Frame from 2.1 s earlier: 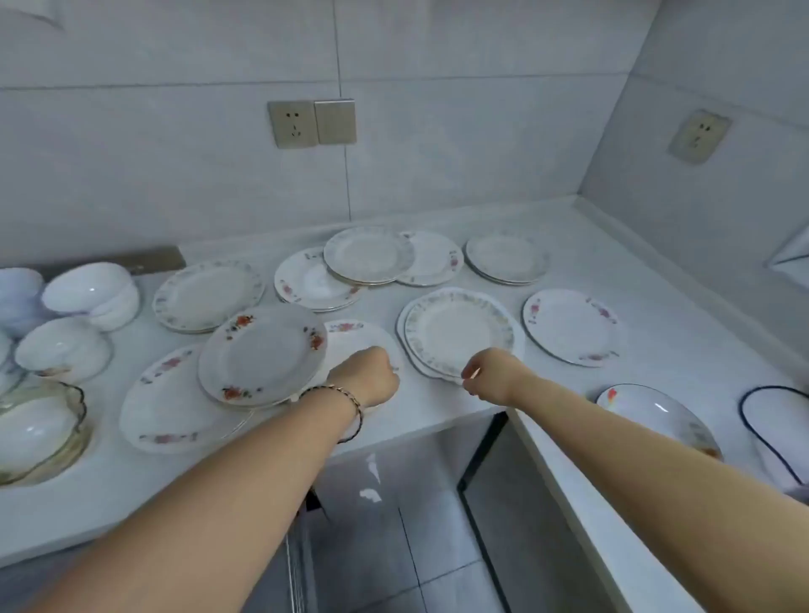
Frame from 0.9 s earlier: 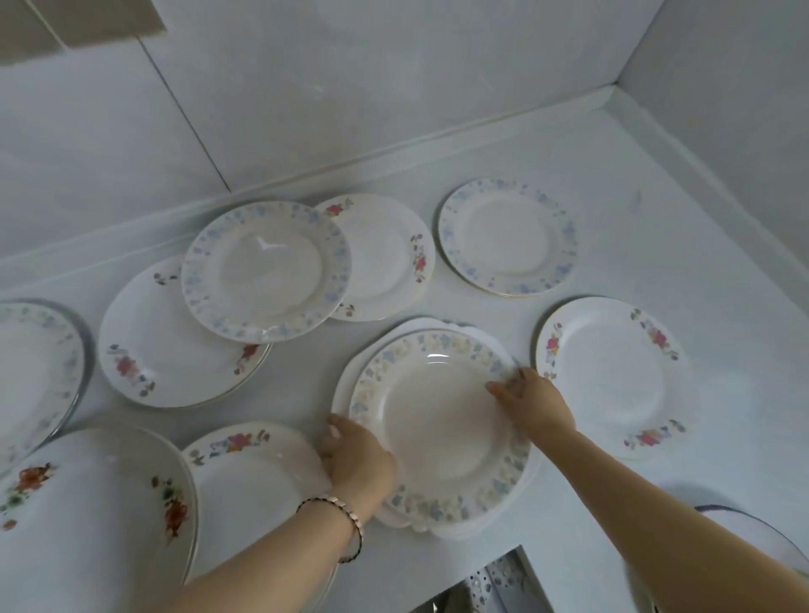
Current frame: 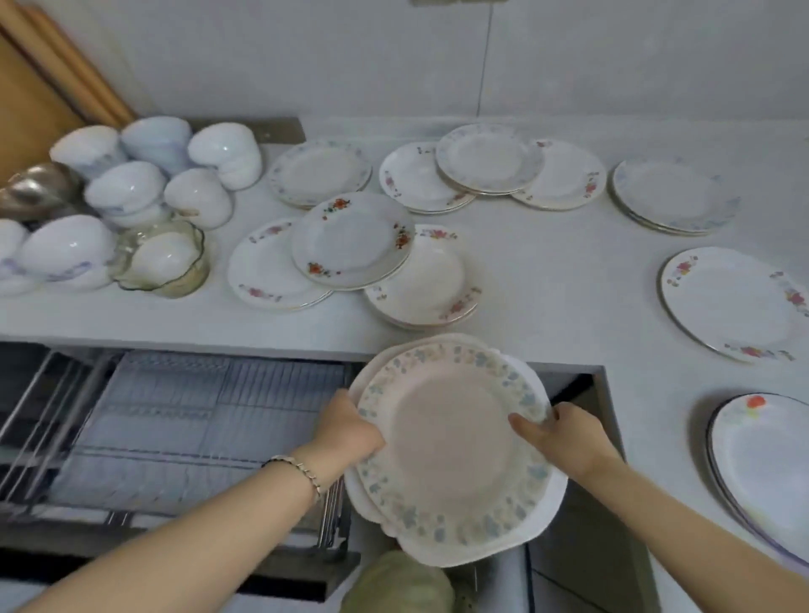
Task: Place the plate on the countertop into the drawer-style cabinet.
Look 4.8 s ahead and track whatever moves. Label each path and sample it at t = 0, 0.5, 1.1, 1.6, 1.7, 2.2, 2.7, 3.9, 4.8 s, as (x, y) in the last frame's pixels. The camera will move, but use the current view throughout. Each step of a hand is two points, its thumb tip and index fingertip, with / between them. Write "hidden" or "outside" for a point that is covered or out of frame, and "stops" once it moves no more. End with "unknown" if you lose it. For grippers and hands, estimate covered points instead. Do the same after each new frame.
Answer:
stack of large plates, blue-patterned on scalloped white: (454, 446) (192, 486) (231, 414) (242, 402) (240, 402) (210, 386) (210, 386) (210, 386) hidden
white plates with orange flowers: (353, 239) (353, 239) (353, 239) (353, 239) (353, 239) (353, 239) (336, 253) (196, 476) (286, 422)
left hand: (379, 445)/(372, 415) (178, 492)/(186, 466) (226, 417)/(230, 397) (243, 415)/(244, 398) (238, 422)/(241, 403) (219, 428)/(238, 422) (256, 251)/(265, 250) (129, 497)/(137, 468) (238, 412)/(243, 401)
right hand: (507, 417)/(537, 431) (302, 463)/(316, 485) (305, 438)/(317, 448) (309, 444)/(327, 445) (305, 450)/(321, 442) (275, 439)/(281, 433) (367, 263)/(384, 255) (252, 470)/(250, 479) (320, 438)/(329, 437)

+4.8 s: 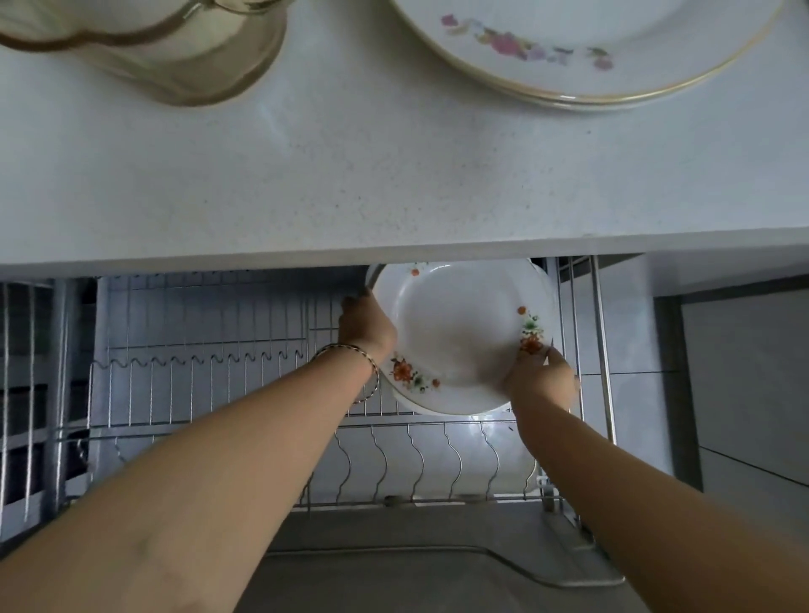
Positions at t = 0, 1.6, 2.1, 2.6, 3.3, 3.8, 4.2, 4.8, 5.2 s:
white plates with orange flowers: (461, 331) (490, 385) (490, 385) (490, 385) hidden hidden hidden hidden hidden
gold-rimmed plate with pink flowers: (588, 25) (527, 13) (609, 237) (486, 466) (455, 336) (455, 337) (455, 364) stops
left hand: (374, 323)/(369, 302) (451, 22)/(414, 22) (543, 388)/(518, 302) (391, 583)/(390, 532) (369, 340)/(366, 323) (406, 370)/(388, 340) outside outside/(797, 1) outside
right hand: (540, 357)/(538, 348) outside outside (625, 499)/(614, 503) (528, 370)/(534, 358) (529, 402)/(528, 373) outside outside outside

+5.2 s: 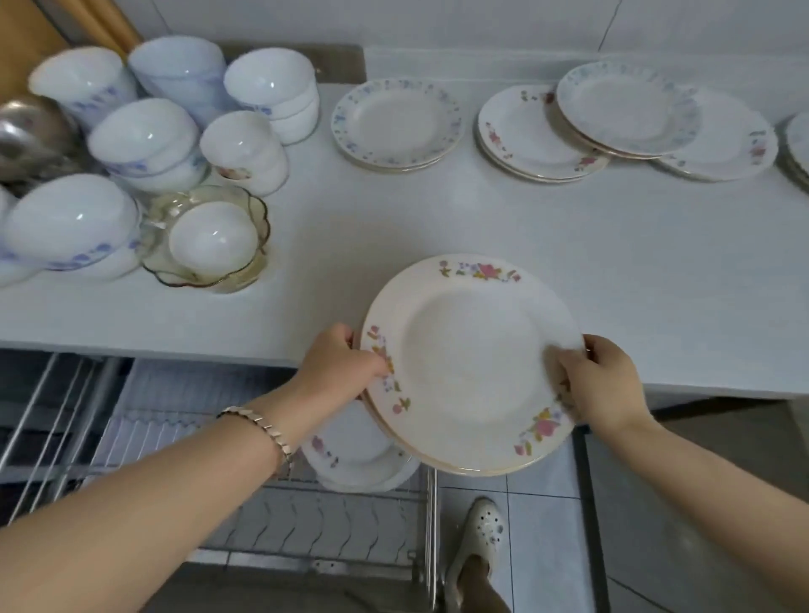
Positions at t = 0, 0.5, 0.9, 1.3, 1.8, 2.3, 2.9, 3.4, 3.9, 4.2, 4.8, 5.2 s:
stack of gold-rimmed plates with pink flowers: (471, 363) (278, 530) (339, 458) (349, 431) (352, 427) (346, 416) stops
white plate with pink flowers: outside outside outside outside outside outside outside outside outside outside (578, 445) (371, 535)
left hand: (387, 364)/(380, 350) (193, 517)/(193, 501) (280, 444)/(279, 443) (295, 412)/(295, 405) (307, 445)/(301, 423) (336, 450)/(333, 464) outside outside outside outside (536, 564)/(553, 541) outside/(290, 598)
right hand: (562, 350)/(567, 366) (356, 536)/(355, 532) (395, 472)/(399, 461) (387, 471)/(393, 453) (377, 474)/(390, 462) (391, 489)/(398, 478) outside outside outside outside (718, 563)/(726, 544) outside/(442, 586)

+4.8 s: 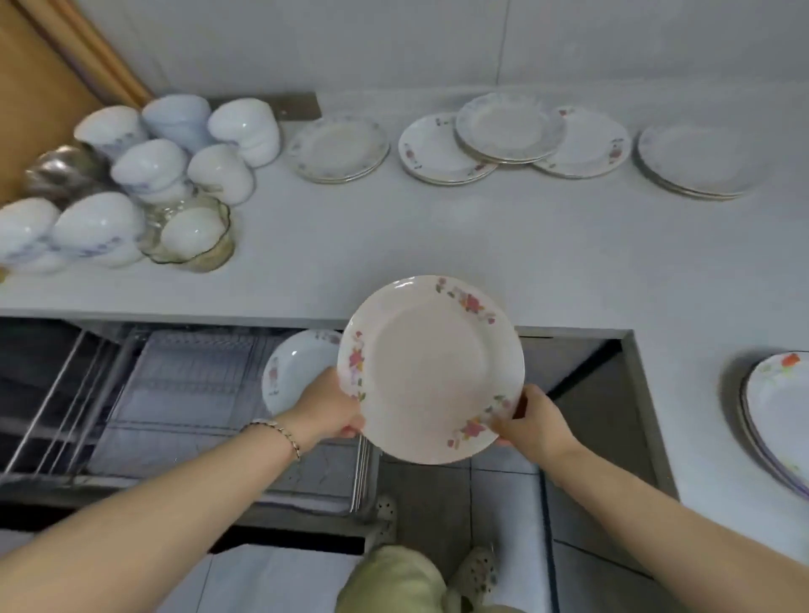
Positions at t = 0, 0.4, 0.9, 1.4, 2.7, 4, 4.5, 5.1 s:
white plate with pink flowers: (431, 369) (284, 454) (286, 403) (297, 395) hidden hidden (289, 360) (289, 360)
plates with pale blue floral rims: (509, 128) (509, 128) (509, 128) (509, 128) (509, 128) (481, 146) (486, 246) (306, 448)
left hand: (364, 424)/(370, 405) (214, 505)/(223, 483) (231, 422)/(233, 410) (250, 418)/(251, 399) (470, 196)/(477, 194) (440, 168)/(435, 163) (432, 286)/(421, 267) (252, 487)/(262, 458)
right hand: (488, 420)/(497, 410) (321, 490)/(333, 475) (299, 438)/(324, 430) (324, 426)/(336, 420) (554, 198)/(545, 202) (526, 158)/(530, 157) (545, 256)/(551, 246) (377, 452)/(383, 441)

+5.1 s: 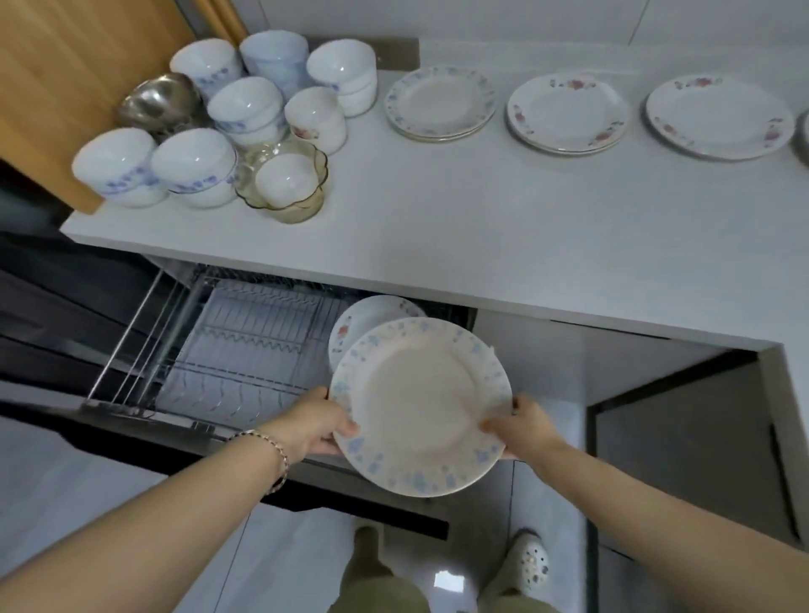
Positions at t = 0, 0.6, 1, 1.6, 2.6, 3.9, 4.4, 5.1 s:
plates with pale blue floral rims: (421, 406) (356, 370) (372, 360) (368, 356) hidden (375, 313) (375, 313) hidden
black-rimmed plates with orange tulips: outside outside outside outside outside outside (461, 402) (370, 354)
left hand: (353, 432)/(360, 406) (309, 368)/(312, 361) (320, 352)/(327, 338) (326, 367)/(325, 364) outside (743, 331)/(750, 331) (388, 398)/(399, 403) (321, 330)/(325, 328)
right hand: (484, 424)/(487, 414) (385, 400)/(400, 395) (383, 396)/(393, 395) (366, 402)/(365, 404) outside outside (540, 390)/(533, 398) (398, 341)/(403, 348)

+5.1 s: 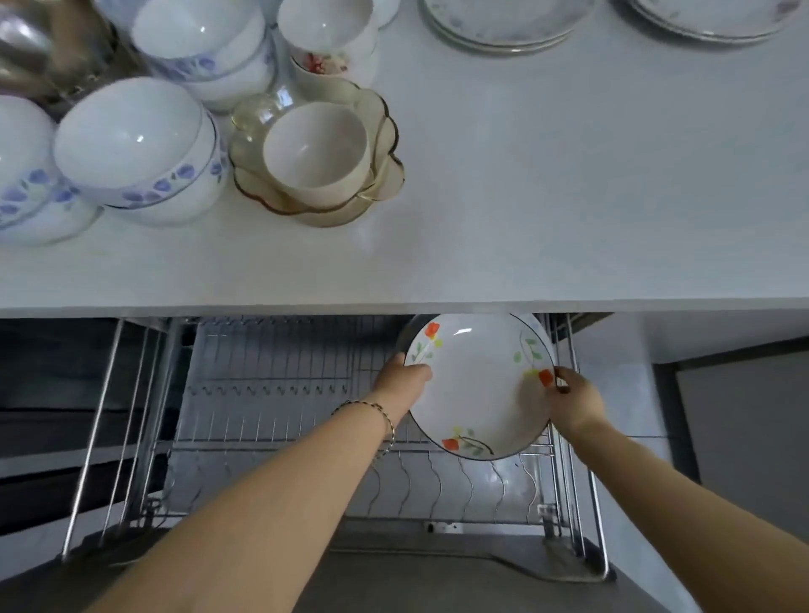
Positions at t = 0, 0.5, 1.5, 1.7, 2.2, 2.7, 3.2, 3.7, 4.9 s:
stack of small plates with pink flowers: (714, 15) (714, 15) (714, 15) (714, 15) (714, 15) (721, 20) outside outside (325, 399)
left hand: (427, 374)/(426, 368) (439, 365)/(430, 347) outside outside (718, 24)/(689, 30) (653, 58)/(655, 53) outside (745, 446)/(745, 420) (270, 428)/(264, 410)
right hand: (546, 371)/(542, 373) (543, 367)/(534, 368) outside outside outside (799, 21)/(789, 24) outside outside (368, 429)/(380, 412)

